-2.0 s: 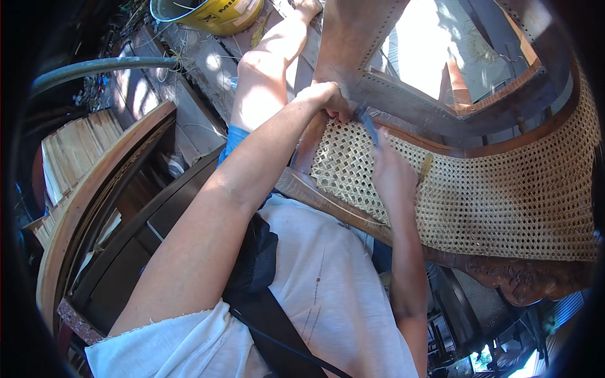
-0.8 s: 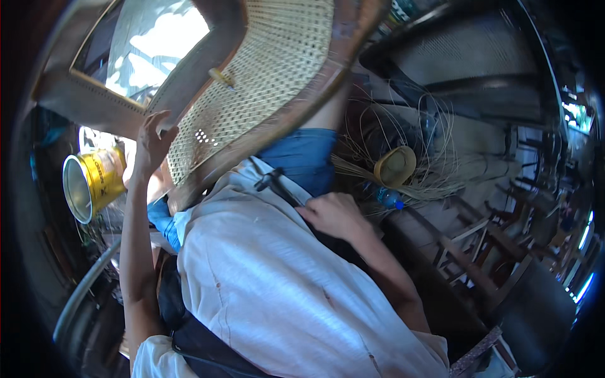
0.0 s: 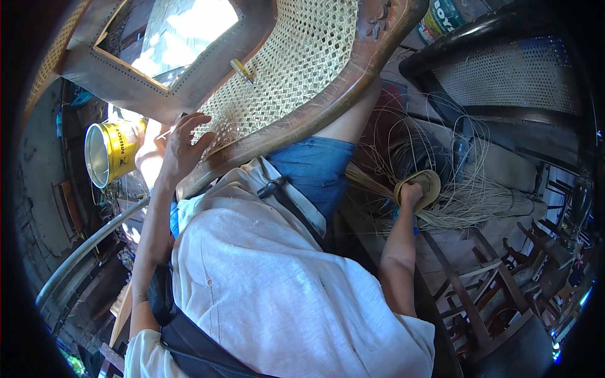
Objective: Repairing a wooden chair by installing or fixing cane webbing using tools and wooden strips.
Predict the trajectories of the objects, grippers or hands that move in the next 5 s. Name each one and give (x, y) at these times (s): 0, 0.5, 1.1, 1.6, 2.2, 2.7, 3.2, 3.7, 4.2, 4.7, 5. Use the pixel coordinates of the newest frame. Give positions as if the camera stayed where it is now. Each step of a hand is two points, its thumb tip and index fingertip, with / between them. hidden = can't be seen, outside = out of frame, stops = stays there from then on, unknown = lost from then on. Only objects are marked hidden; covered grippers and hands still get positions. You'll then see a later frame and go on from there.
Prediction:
small black hammer: (289, 204) (289, 204) (289, 204) (289, 204) (289, 204) (289, 204) (289, 204) hidden hidden hidden (299, 187)
handful of small wooden pegs: hidden (430, 197) (175, 138) hidden hidden hidden hidden hidden hidden hidden hidden
left hand: (211, 134)/(209, 117) (219, 109)/(231, 101) (175, 111)/(183, 106) (164, 114)/(167, 134) (172, 134)/(174, 109) (171, 113)/(173, 108) (195, 125)/(198, 128) (192, 117)/(193, 128) (196, 125)/(198, 122) (194, 125)/(198, 127) (173, 121)/(181, 120)
right hand: (407, 183)/(408, 186) (439, 194)/(442, 192) (169, 140)/(170, 130) (181, 117)/(182, 107) (179, 117)/(181, 102) (176, 102)/(178, 103) (204, 115)/(208, 116) (201, 116)/(205, 115) (203, 115)/(205, 116) (201, 118)/(204, 112) (323, 211)/(325, 203)

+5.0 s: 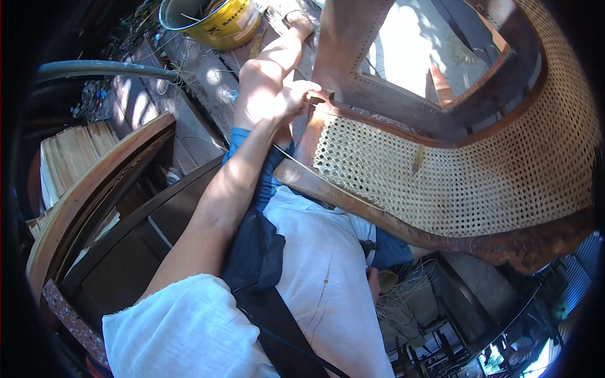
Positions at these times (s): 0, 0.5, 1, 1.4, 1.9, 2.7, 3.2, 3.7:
small black hammer: (369, 255) (404, 242) (359, 108) (349, 114) (364, 253) stops
left hand: (316, 87)/(322, 94) (304, 79)/(310, 90) (326, 113)/(316, 111) (326, 112)/(320, 113) (337, 85)/(342, 103) (391, 184)/(399, 208) (380, 166)/(394, 184) (387, 165)/(391, 183)
right hand: (360, 273)/(362, 268) (392, 245)/(405, 224) (359, 123)/(367, 106) (359, 128)/(363, 114) (360, 264)/(362, 261) (373, 255)/(379, 254) (377, 191)/(380, 187) (380, 193)/(383, 186)

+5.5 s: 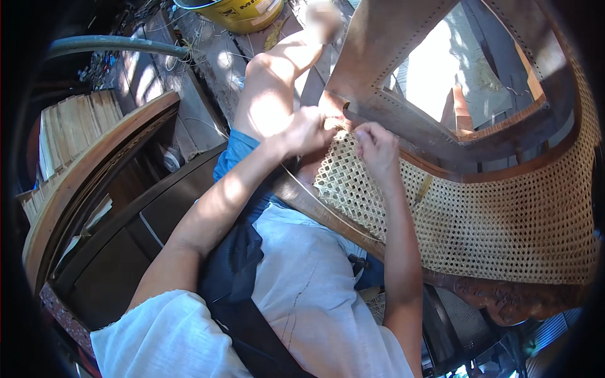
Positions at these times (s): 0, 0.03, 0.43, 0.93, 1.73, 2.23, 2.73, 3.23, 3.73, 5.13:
small black hammer: (358, 266) (358, 266) hidden hidden hidden (361, 270) (373, 287) (358, 132) (368, 124) (356, 270)
left hand: (337, 134)/(342, 129) (336, 127)/(340, 122) (336, 123)/(330, 119) (338, 120)/(333, 117) (341, 119)/(337, 116) (338, 126)/(332, 123) (343, 122)/(333, 122) (337, 124)/(330, 122) (337, 124)/(328, 123) (355, 100)/(356, 131)
right hand: (355, 138)/(353, 140) (357, 130)/(354, 132) (349, 126)/(351, 129) (348, 126)/(350, 127) (351, 124)/(351, 124) (357, 278)/(359, 280) (367, 291)/(382, 273) (362, 144)/(371, 123) (366, 143)/(374, 124) (348, 289)/(355, 277)

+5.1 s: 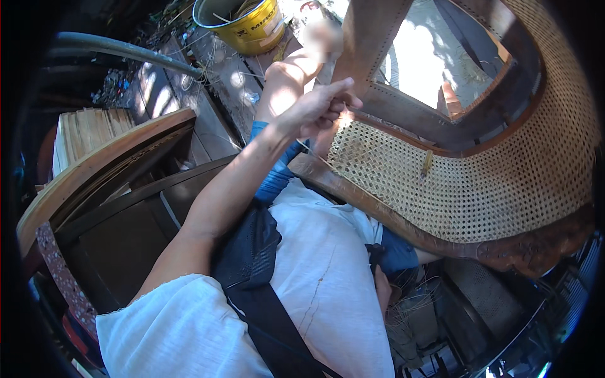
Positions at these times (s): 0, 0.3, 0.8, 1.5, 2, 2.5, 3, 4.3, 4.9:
small black hammer: (374, 259) (371, 257) (371, 254) (371, 254) (371, 254) hidden hidden (375, 254) (397, 161)
left hand: (351, 83)/(356, 110) (378, 109)/(409, 154) (380, 117)/(410, 158) (385, 139)/(387, 142) (376, 151)/(383, 132) (351, 110)/(348, 103) (333, 132)/(326, 131) stops
right hand: (368, 276)/(374, 263) (374, 271)/(381, 258) (396, 175)/(397, 164) (395, 155)/(395, 148) (388, 140)/(392, 129) (360, 105)/(356, 104) (342, 118)/(342, 118) (375, 255)/(377, 252) (390, 175)/(396, 152)

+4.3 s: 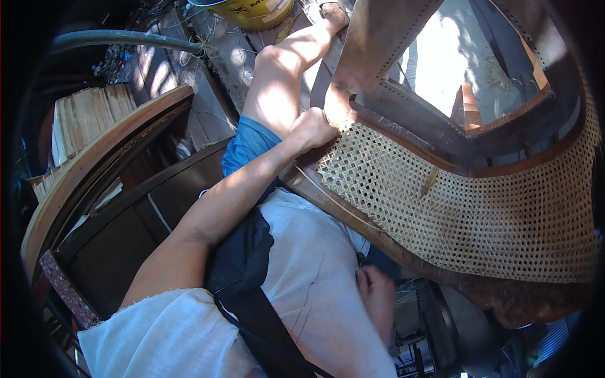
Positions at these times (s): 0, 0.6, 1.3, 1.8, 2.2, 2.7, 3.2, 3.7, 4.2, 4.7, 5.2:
small black hammer: (361, 264) (399, 181) (356, 123) (372, 105) (393, 148) (356, 267) stops
handful of small wooden pegs: hidden hidden hidden hidden hidden (379, 175) (373, 185) (364, 171) (377, 183) hidden hidden
left hand: (334, 131)/(325, 135) (339, 131)/(330, 133) (340, 132)/(332, 135) (344, 132)/(334, 139) (337, 124)/(324, 133) (377, 111)/(416, 169) (374, 131)/(416, 181) (364, 121)/(391, 165) (362, 119)/(413, 171) (377, 136)/(395, 162) (377, 200)/(396, 172)
right hand: (360, 268)/(363, 264) (388, 198)/(401, 172) (368, 134)/(367, 110) (368, 123)/(375, 96) (388, 164)/(395, 147) (351, 272)/(358, 268) (368, 197)/(371, 189) (392, 192)/(392, 177) (385, 191)/(390, 182) (393, 188)/(394, 179) (395, 182)/(403, 162)

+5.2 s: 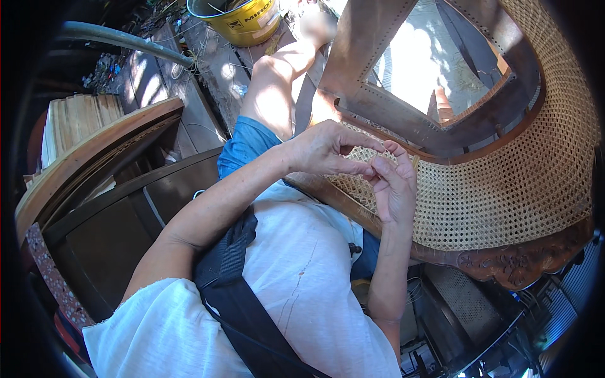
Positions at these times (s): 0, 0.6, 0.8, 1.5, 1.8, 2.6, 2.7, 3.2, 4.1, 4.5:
thin loose cane strand: (324, 164) (324, 164) (324, 164) (324, 164) (324, 164) (324, 164) (324, 164) (315, 159) (304, 157) (310, 156)
left hand: (367, 172)/(380, 148) (341, 110)/(338, 104) (325, 126)/(319, 125) (315, 124)/(310, 130) (317, 129)/(314, 137) (315, 138)/(314, 144) (314, 139)/(312, 145) (321, 142)/(313, 143) (320, 147)/(310, 140) (314, 133)/(312, 124)
right hand: (380, 157)/(385, 141) (349, 103)/(346, 104) (334, 115)/(334, 115) (324, 124)/(319, 124) (330, 128)/(321, 125) (332, 129)/(323, 125) (330, 127)/(324, 125) (332, 135)/(328, 133) (320, 173)/(323, 175) (322, 178)/(324, 174)

